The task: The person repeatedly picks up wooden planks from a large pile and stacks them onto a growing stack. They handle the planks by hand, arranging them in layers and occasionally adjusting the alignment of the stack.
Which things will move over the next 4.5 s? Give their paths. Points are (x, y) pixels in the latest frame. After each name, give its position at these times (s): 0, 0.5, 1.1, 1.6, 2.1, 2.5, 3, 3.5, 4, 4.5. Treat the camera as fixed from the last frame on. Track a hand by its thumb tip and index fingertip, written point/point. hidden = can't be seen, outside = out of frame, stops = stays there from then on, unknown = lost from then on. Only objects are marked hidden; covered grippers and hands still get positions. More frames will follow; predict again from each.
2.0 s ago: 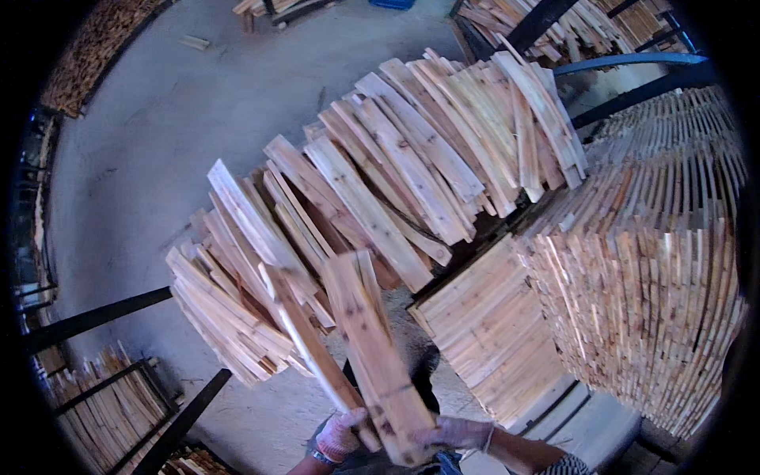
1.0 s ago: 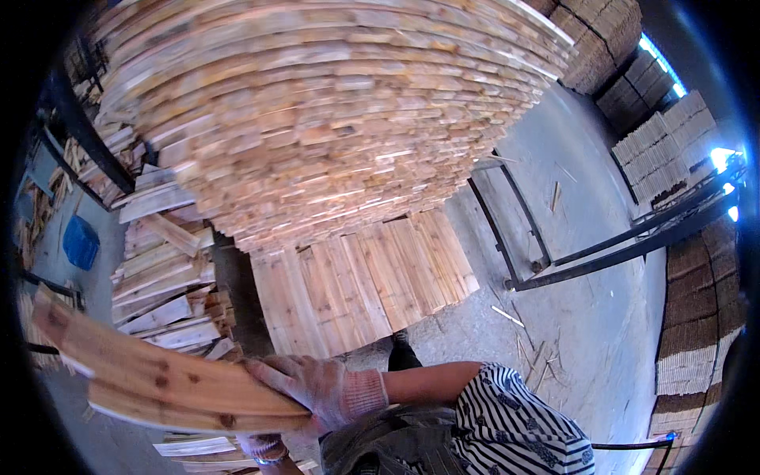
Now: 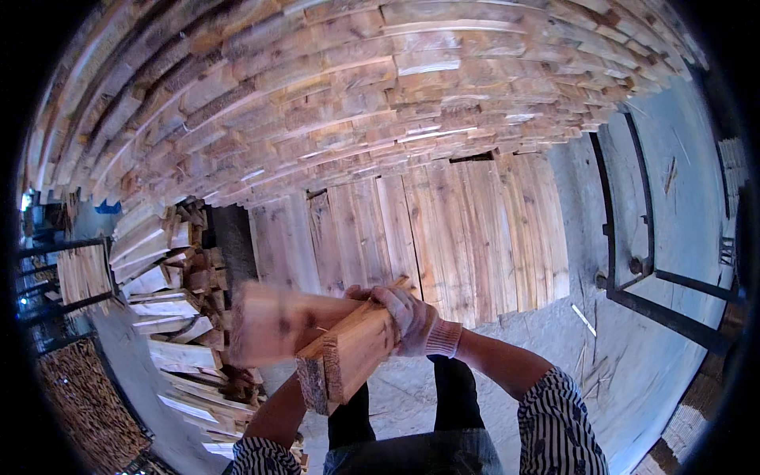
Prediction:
bunch of pinkish wooden planks: (291, 323) (299, 229) (325, 242) (342, 219) (345, 212) (331, 223) (337, 216) (345, 323) (349, 336) (351, 330)
bunch of knotty tan planks: (356, 347) (357, 264) (493, 251) (494, 248) (492, 203) (480, 192) (480, 183) (488, 276) (495, 275) (494, 301)
left hand: (340, 303)/(374, 285) (380, 315)/(376, 270) (344, 257)/(333, 227) (344, 221)/(344, 207) (338, 229)/(333, 197) (318, 237)/(316, 206) (326, 234)/(323, 202) (346, 323)/(344, 303) (347, 334)/(349, 324) (353, 332)/(353, 319)
right hand: (377, 359)/(374, 290) (380, 322)/(382, 262) (503, 269)/(511, 239) (495, 264)/(500, 234) (503, 216)/(497, 188) (492, 204)/(487, 178) (486, 195)/(478, 167) (499, 288)/(497, 251) (511, 288)/(506, 259) (499, 306)/(492, 287)

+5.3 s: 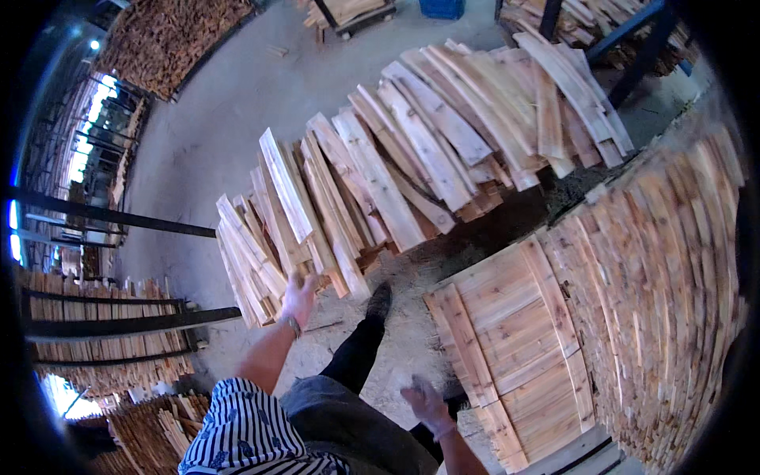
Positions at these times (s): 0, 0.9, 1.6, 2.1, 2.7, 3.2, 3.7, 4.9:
bundle of mixed wooden planks: (306, 208) (296, 191) (299, 222) (315, 254) (408, 312) (512, 408) (515, 398) (510, 308)
left hand: (321, 279)/(305, 273) (312, 227)/(284, 208) (300, 273)/(293, 267) (296, 319)/(303, 322) (377, 354)/(400, 372) (508, 382)/(505, 396) (496, 378)/(485, 366) (467, 288)/(469, 254)
right hand: (403, 389)/(416, 375) (336, 268)/(352, 237) (329, 306)/(357, 287) (319, 306)/(333, 303) (432, 357)/(428, 348) (523, 393)/(505, 395) (512, 398)/(517, 385) (478, 314)/(508, 318)

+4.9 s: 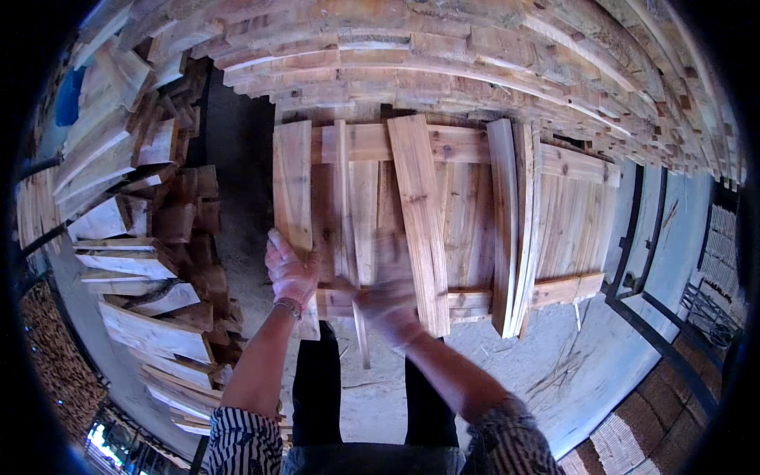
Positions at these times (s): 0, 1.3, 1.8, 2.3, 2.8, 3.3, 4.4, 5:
bundle of mixed wooden planks: (368, 226) (338, 222) (344, 219) (351, 228) (357, 220) (378, 225) (395, 225) (369, 244)
left hand: (317, 253)/(273, 228) (301, 218)/(285, 198) (343, 247)/(286, 206) (345, 246)/(287, 204) (346, 248)/(288, 205) (343, 253)/(286, 210) (356, 245)/(302, 205) (167, 346)/(170, 353)
right hand: (349, 274)/(385, 229) (336, 246)/(369, 210) (502, 250)/(548, 228) (386, 257)/(423, 228) (389, 250)/(418, 212) (441, 252)/(475, 210) (497, 232)/(509, 212) (237, 289)/(252, 253)

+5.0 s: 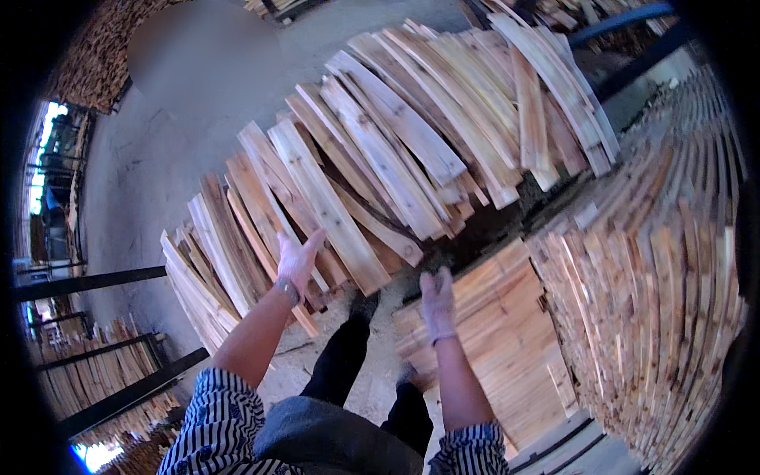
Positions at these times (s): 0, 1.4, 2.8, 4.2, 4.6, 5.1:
bundle of wide wooden planks: (309, 208) (313, 196) (291, 211) (325, 372) (443, 437) (525, 436)
left hand: (331, 237)/(298, 230) (316, 215)/(309, 225) (277, 234)/(274, 226) (302, 385)/(311, 379) (433, 446)/(426, 428) (511, 439)/(514, 419)
right hand: (424, 279)/(441, 272) (489, 452)/(500, 441) (296, 260)/(330, 250) (334, 382)/(329, 374) (447, 451)/(443, 425) (518, 452)/(533, 447)

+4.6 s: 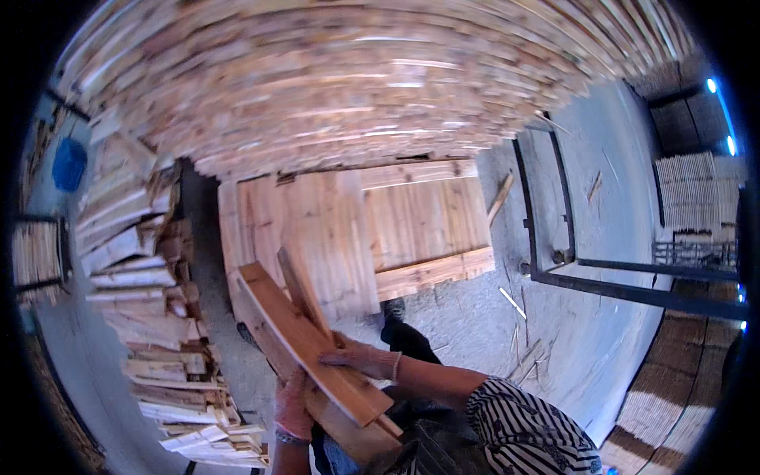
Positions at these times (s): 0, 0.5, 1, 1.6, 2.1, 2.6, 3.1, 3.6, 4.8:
bundle of wide wooden planks: (315, 350) (429, 247) (415, 245) (408, 242) (404, 243) (409, 237) (427, 237) (400, 228) (408, 228)
pale wooden plank: hidden (420, 254) (396, 249) (322, 253) (294, 260) (297, 255) (298, 254) (294, 254) (291, 257)
left hand: (301, 368)/(301, 359) (422, 263)/(403, 249) (410, 252)/(370, 240) (342, 258)/(305, 242) (325, 269)/(280, 251) (327, 271)/(282, 252) (330, 270)/(284, 251) (323, 273)/(281, 253) (310, 269)/(279, 252)
right hand: (322, 357)/(322, 339) (470, 252)/(482, 228) (436, 253)/(453, 236) (426, 246)/(441, 228) (395, 248)/(415, 229) (382, 254)/(397, 230) (421, 256)/(434, 234) (405, 233)/(408, 216) (437, 226)/(449, 210)

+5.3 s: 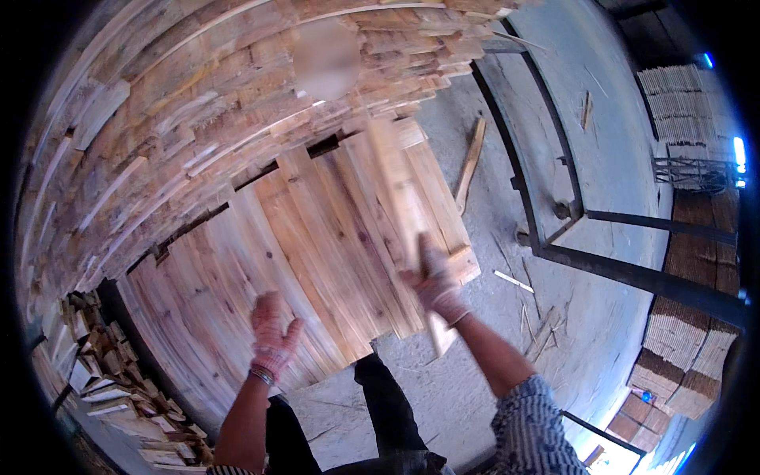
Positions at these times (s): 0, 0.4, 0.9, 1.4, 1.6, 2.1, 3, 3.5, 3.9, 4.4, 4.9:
bundle of narrow wooden planks: hidden hidden hidden (115, 398) (117, 399) (129, 408) (210, 428) (311, 293) (319, 283) (280, 292) (274, 309)
knotty wooden plank: hidden hidden hidden hidden hidden hidden hidden (349, 269) (363, 265) (443, 205) (435, 219)
left hand: (302, 326)/(278, 295) (308, 335)/(276, 292) (233, 403)/(225, 393) (131, 404)/(147, 409) (127, 405)/(147, 412) (148, 425)/(157, 423) outside/(208, 442) (311, 351)/(265, 329) (306, 309)/(248, 295) (297, 319)/(241, 302) (299, 315)/(249, 296)
right hand: (401, 277)/(421, 237) (428, 239)/(420, 220) (296, 405)/(291, 385) (121, 380)/(108, 348) (132, 398)/(118, 371) (150, 417)/(137, 392) outside/(274, 461) (365, 350)/(380, 331) (364, 294)/(380, 267) (444, 213)/(452, 194) (426, 239)/(447, 198)

